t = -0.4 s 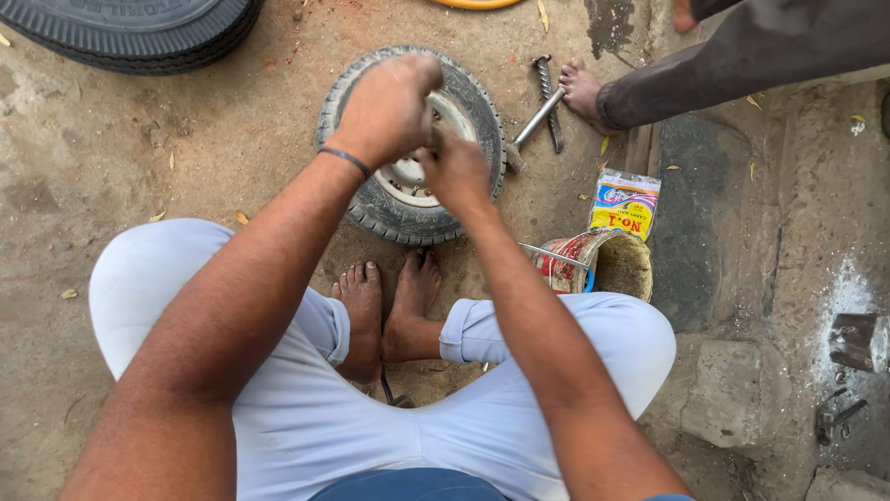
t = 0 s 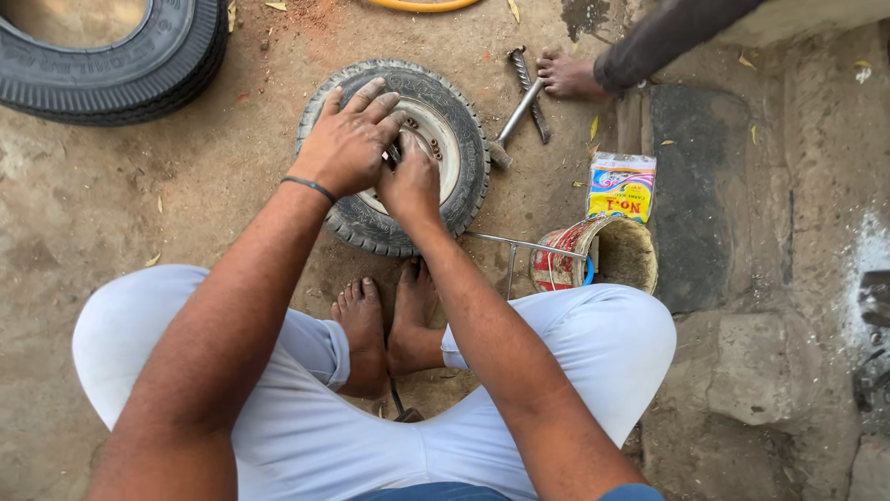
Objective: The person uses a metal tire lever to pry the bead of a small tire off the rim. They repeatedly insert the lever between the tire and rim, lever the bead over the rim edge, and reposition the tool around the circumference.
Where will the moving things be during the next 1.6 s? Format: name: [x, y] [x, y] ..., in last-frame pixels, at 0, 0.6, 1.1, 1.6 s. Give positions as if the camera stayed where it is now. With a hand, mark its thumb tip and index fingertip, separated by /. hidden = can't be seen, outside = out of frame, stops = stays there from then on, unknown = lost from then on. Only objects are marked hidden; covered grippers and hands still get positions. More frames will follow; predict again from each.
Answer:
metal tire lever: [391, 154] [389, 184] [383, 188] [383, 193]
left hand: [386, 141]/[407, 106] [375, 185]/[366, 179] [349, 174]/[358, 178] [353, 182]/[367, 179]
right hand: [386, 157]/[397, 143] [381, 200]/[381, 189] [489, 144]/[509, 124] [481, 169]/[491, 147]

